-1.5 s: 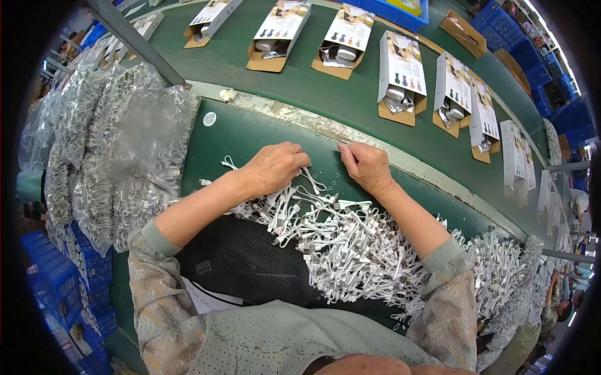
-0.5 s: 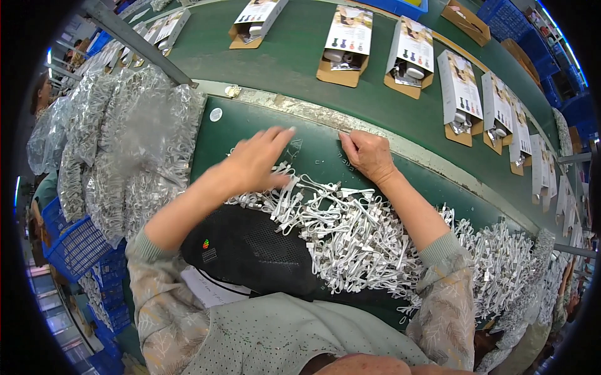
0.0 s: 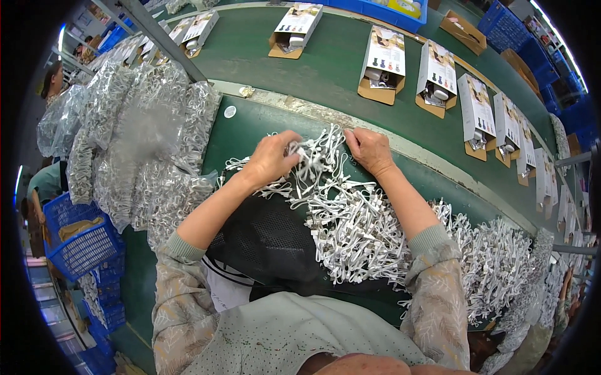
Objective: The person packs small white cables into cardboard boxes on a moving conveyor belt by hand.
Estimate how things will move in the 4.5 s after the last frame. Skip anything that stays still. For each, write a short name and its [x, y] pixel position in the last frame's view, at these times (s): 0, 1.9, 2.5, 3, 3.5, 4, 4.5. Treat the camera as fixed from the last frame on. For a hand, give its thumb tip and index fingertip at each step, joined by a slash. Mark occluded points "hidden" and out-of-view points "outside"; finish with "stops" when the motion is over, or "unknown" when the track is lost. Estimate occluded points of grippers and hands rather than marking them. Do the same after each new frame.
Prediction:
bunch of white cables: [317, 157] [305, 152] stops
folded white cable: hidden [307, 107] [329, 99] [346, 63] [370, 66] hidden hidden
folded white cable: hidden hidden hidden hidden hidden [312, 135] [320, 120]
left hand: [296, 157]/[297, 143] [301, 117]/[301, 119] [307, 117]/[306, 112] [306, 119]/[307, 118] [305, 120]/[306, 119] [306, 138]/[303, 130] [308, 128]/[306, 130]
right hand: [345, 134]/[356, 143] [401, 81]/[403, 85] [340, 90]/[340, 91] [349, 70]/[351, 70] [369, 72]/[371, 74] [350, 107]/[355, 116] [374, 99]/[375, 105]

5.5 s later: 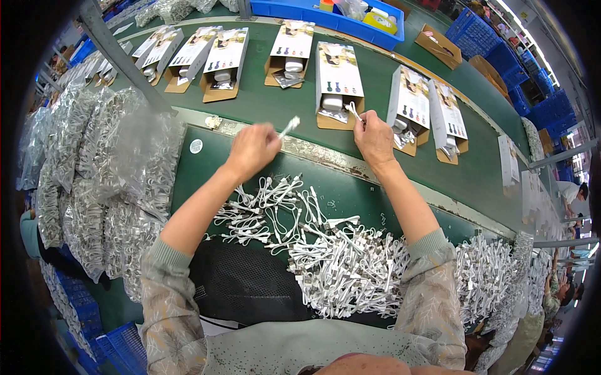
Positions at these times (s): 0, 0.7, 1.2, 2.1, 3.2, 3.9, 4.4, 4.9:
folded white cable: [312, 202] [312, 207] [339, 169] hidden hidden hidden hidden hidden
folded white cable: hidden hidden hidden hidden [265, 155] [275, 149] [273, 126] [283, 91]
folded white cable: hidden hidden hidden hidden [269, 159] [284, 149] [279, 156] [363, 103]
left hand: [277, 141]/[271, 144] [286, 162]/[303, 154] [267, 178]/[267, 173] [280, 141]/[295, 133] [252, 156]/[250, 159] [260, 149]/[262, 150] [259, 130]/[260, 131] [279, 99]/[276, 96]
right hand: [359, 122]/[364, 122] [326, 198]/[315, 192] [346, 176]/[347, 179] [327, 147]/[328, 153] [335, 113]/[332, 117] [296, 152]/[290, 136] [293, 151]/[288, 143] [360, 106]/[359, 114]

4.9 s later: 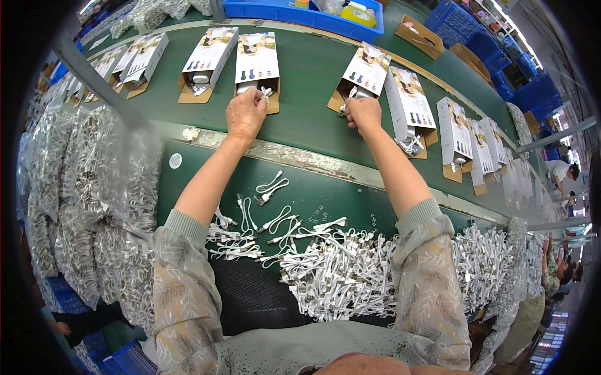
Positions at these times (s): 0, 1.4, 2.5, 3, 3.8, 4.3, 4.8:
folded white cable: [269, 182] [296, 131] hidden hidden hidden hidden hidden
folded white cable: [274, 190] [251, 176] [276, 82] hidden hidden hidden hidden
folded white cable: hidden hidden hidden [287, 193] [247, 136] [277, 92] hidden
folded white cable: hidden hidden hidden [307, 189] [308, 92] hidden hidden
left hand: [261, 102]/[258, 98] [244, 186]/[238, 187] [273, 92]/[267, 94] [284, 198]/[285, 170] [245, 155]/[240, 157] [274, 100]/[274, 91] [269, 182]/[268, 174]
right hand: [346, 103]/[346, 111] [309, 138]/[309, 147] [332, 226]/[336, 206] [316, 190]/[316, 185] [314, 99]/[316, 97] [337, 132]/[326, 124] [349, 189]/[347, 184]

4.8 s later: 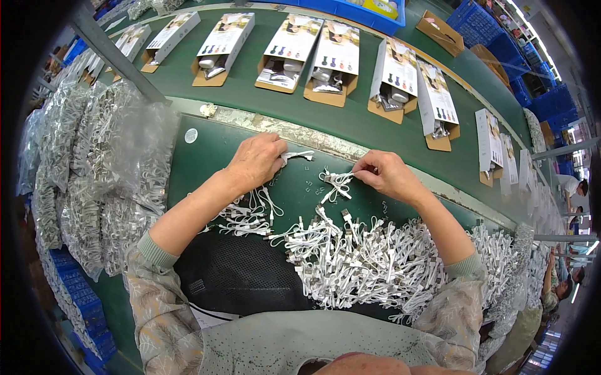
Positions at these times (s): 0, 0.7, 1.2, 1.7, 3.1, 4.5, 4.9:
folded white cable: [297, 156] [273, 134] [297, 84] hidden hidden hidden hidden
folded white cable: [342, 176] [332, 89] hidden hidden hidden hidden hidden
folded white cable: [333, 190] [333, 190] [333, 190] [324, 178] [324, 86] hidden hidden
folded white cable: [335, 185] [335, 185] [335, 185] [335, 185] [335, 185] [352, 160] [367, 167]
folded white cable: hidden hidden hidden hidden hidden [362, 153] [372, 111]
folded white cable: hidden hidden hidden hidden hidden [291, 180] [301, 141]
left hand: [280, 162]/[279, 154] [266, 147]/[263, 146] [295, 92]/[293, 86] [306, 182]/[305, 175] [312, 96]/[308, 79] [281, 186]/[274, 182] [291, 149]/[286, 149]
right hand: [359, 174]/[358, 169] [336, 90]/[336, 94] [351, 159]/[359, 165] [349, 152]/[358, 157] [350, 156]/[358, 162] [359, 158]/[364, 155] [379, 119]/[383, 112]

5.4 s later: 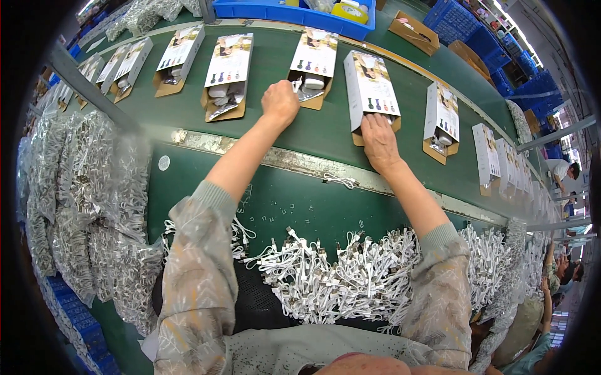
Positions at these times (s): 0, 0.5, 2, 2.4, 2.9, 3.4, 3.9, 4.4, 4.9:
bunch of white cables: hidden [320, 262] [322, 256] [250, 236] stops
folded white cable: hidden hidden hidden [267, 208] [234, 149] [225, 100] [253, 94] hidden hidden
folded white cable: hidden hidden hidden [324, 208] [306, 192] [309, 92] hidden hidden hidden
folded white cable: hidden hidden hidden [305, 210] [305, 210] [305, 210] [305, 210] [304, 210] [267, 171]
folded white cable: hidden hidden hidden [353, 216] [353, 216] [353, 216] [353, 216] [353, 198] [283, 118]
left hand: [294, 96]/[290, 95] [335, 195]/[339, 176] [316, 261]/[331, 215] [259, 197]/[257, 195] [238, 150]/[239, 148] [220, 106]/[217, 108] [257, 101]/[252, 92] [289, 214]/[287, 204] [258, 182]/[250, 181]
right hand: [369, 131]/[366, 124] [354, 239]/[357, 229] [341, 268]/[341, 242] [334, 200]/[332, 193] [317, 196]/[323, 195] [312, 96]/[318, 96] [348, 142]/[350, 135] [363, 214]/[366, 209] [291, 125]/[288, 128]

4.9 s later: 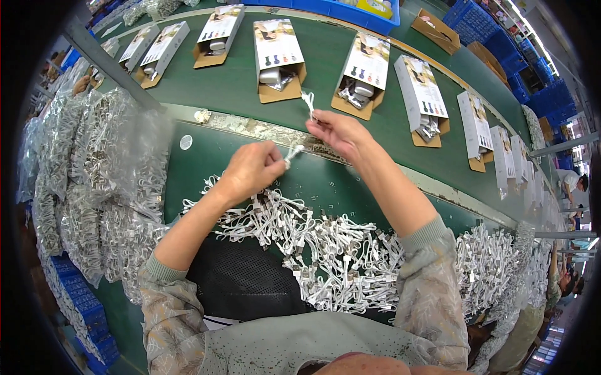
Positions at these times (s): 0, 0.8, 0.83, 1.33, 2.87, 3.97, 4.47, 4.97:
folded white cable: [293, 155] [247, 55] [256, 55] hidden hidden hidden hidden hidden
folded white cable: hidden hidden hidden hidden hidden [306, 78] [342, 94] hidden
folded white cable: hidden hidden hidden hidden [278, 178] [262, 170] [234, 101] [280, 79]
left hand: [282, 165]/[274, 165] [255, 64]/[247, 69] [258, 63]/[249, 66] [282, 215]/[287, 164] [275, 179]/[274, 177] [249, 183]/[248, 174] [233, 112]/[225, 115] [280, 95]/[276, 80]
right hand: [316, 111]/[313, 115] [313, 157]/[326, 167] [312, 157]/[326, 167] [311, 156]/[322, 161] [332, 86]/[327, 95] [309, 80]/[306, 85] [335, 101]/[331, 105] [295, 178]/[270, 167]

